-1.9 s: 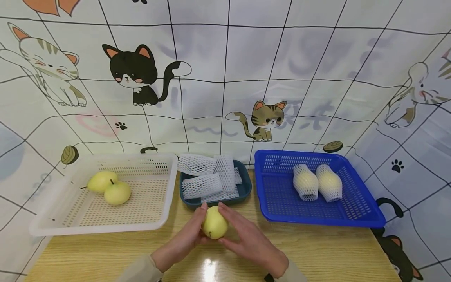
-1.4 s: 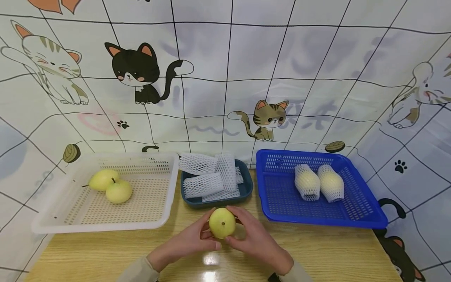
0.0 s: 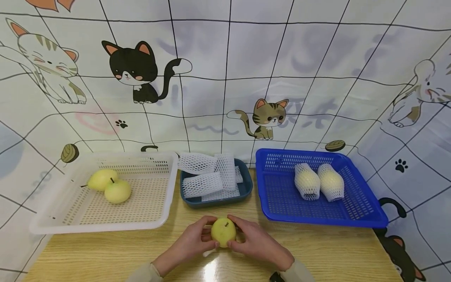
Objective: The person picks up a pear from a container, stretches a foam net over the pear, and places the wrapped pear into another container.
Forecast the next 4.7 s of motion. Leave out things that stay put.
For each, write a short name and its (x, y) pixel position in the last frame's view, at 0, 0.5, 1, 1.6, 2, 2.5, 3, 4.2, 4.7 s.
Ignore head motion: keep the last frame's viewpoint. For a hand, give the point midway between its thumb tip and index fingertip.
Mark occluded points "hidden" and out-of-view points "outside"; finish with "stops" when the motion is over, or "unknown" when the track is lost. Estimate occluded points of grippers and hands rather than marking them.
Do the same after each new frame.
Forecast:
white foam net sleeve: (203, 185) (203, 185) (203, 185) (208, 183) (209, 184) (211, 180) (213, 179) (216, 197) (225, 208)
left hand: (222, 232) (212, 217) (211, 189) (211, 184) (205, 185) (206, 184) (209, 183) (215, 201) (214, 211)
right hand: (230, 229) (240, 224) (246, 220) (246, 218) (247, 216) (246, 214) (242, 210) (236, 199) (246, 194)

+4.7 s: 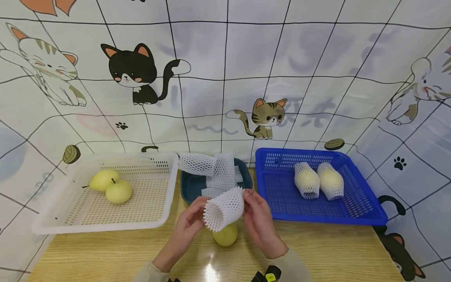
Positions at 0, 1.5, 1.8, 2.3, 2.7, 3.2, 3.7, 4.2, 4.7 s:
white foam net sleeve: (225, 208) (228, 231) (225, 226) (226, 224) (226, 227) stops
left hand: (214, 211) (221, 212) (218, 211) (218, 216) (217, 220) (215, 219) (215, 218) (214, 220) (214, 222)
right hand: (246, 194) (238, 198) (239, 200) (239, 205) (237, 209) (236, 210) (236, 211) (237, 212) (237, 216)

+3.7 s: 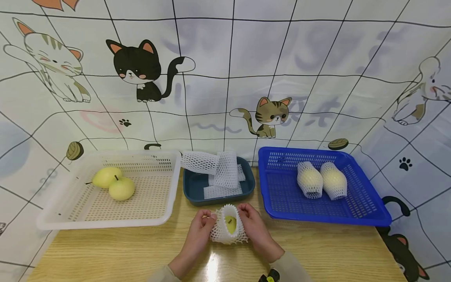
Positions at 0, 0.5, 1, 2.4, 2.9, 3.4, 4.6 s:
white foam net sleeve: (229, 226) (229, 227) (229, 227) (227, 232) stops
left hand: (217, 216) (216, 218) (217, 220) (216, 227) (215, 226) (215, 227) (225, 229)
right hand: (239, 210) (239, 211) (239, 215) (241, 222) (242, 225) (243, 228) (236, 230)

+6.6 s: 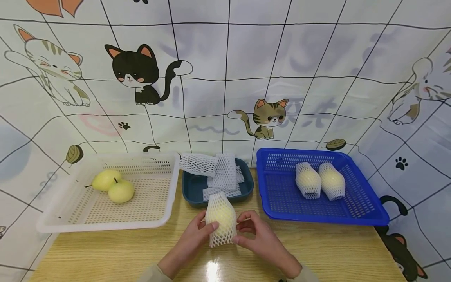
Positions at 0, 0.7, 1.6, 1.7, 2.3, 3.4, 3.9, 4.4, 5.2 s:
yellow pear: (221, 219) (219, 215) (222, 217) (224, 217) (232, 216) (262, 206) (288, 190) (298, 172) (289, 169)
white foam net sleeve: (221, 220) (219, 217) (222, 219) (224, 219) (232, 217) (262, 207) (288, 192) (298, 174) (289, 171)
left hand: (219, 216) (218, 213) (221, 212) (220, 212) (219, 210) (245, 215) (266, 226) (272, 231) (273, 232)
right hand: (238, 229) (234, 234) (237, 211) (237, 211) (238, 209) (271, 201) (297, 184) (305, 167) (293, 165)

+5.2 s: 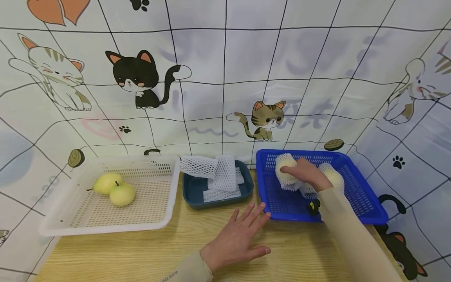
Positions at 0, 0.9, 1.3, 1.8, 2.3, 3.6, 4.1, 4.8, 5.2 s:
yellow pear: (288, 170) (284, 178) stops
white foam net sleeve: (288, 172) (284, 180) stops
left hand: (273, 232) (274, 231) (274, 232) (274, 232) (273, 232) (231, 212) (192, 198) (152, 189) (139, 190)
right hand: (292, 166) (286, 177) (286, 177) (288, 172) (288, 170) (280, 189) (256, 195) (206, 221) (187, 231)

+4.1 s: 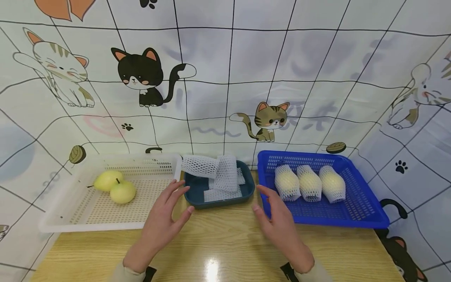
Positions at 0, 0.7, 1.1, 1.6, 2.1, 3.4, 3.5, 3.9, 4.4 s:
yellow pear: (123, 192) (123, 192) (123, 192) (123, 192) (123, 192) (126, 190) (126, 190) (127, 191) (135, 195)
left hand: (194, 197) (154, 187) (141, 188) (131, 188) (127, 188) (132, 188) (131, 191) (132, 196) (141, 195)
right hand: (258, 196) (208, 221) (188, 231) (168, 230) (165, 232) unknown

